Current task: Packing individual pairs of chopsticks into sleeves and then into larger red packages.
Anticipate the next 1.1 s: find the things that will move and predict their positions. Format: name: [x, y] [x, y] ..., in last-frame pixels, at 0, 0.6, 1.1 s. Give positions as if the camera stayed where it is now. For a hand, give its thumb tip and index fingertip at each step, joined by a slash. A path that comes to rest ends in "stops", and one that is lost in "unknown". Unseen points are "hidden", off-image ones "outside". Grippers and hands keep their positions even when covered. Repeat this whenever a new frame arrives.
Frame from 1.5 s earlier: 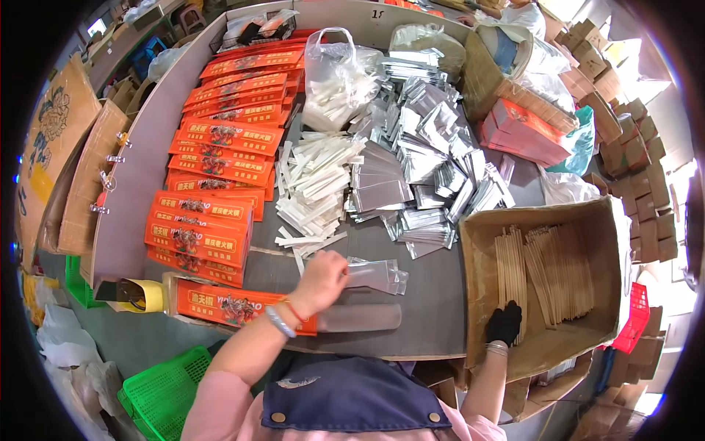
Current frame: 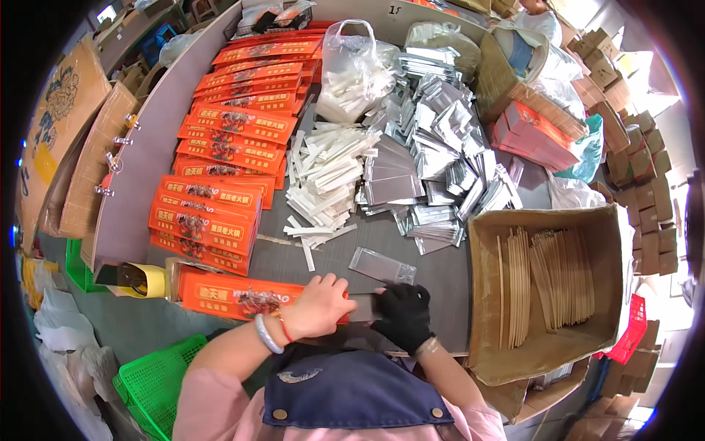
left hand: [332, 318]/[343, 303] [325, 309]/[299, 270] [308, 240]/[306, 230]
right hand: [372, 320]/[386, 290] [388, 332]/[401, 300] [479, 299]/[497, 290]

